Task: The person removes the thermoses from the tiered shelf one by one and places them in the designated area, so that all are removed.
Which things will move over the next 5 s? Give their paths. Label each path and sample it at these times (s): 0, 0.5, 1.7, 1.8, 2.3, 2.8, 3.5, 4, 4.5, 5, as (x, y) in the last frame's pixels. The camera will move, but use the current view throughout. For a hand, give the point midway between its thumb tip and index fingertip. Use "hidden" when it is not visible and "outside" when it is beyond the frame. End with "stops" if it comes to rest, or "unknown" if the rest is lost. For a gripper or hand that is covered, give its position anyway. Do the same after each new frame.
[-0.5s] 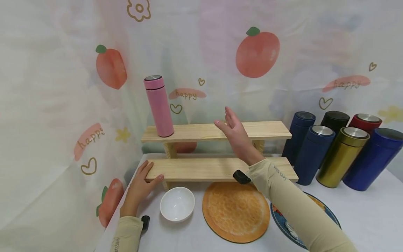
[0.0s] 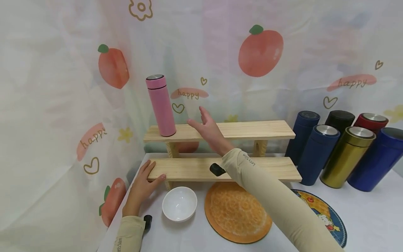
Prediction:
pink thermos: (162, 106) (162, 106) (165, 107) (167, 106) (180, 109) (200, 117) (250, 133) (288, 146) (324, 157) (346, 165)
right hand: (202, 113) (181, 112) (173, 107) (174, 107) (187, 110) (205, 118) (258, 134) (294, 145) (330, 155) (352, 162)

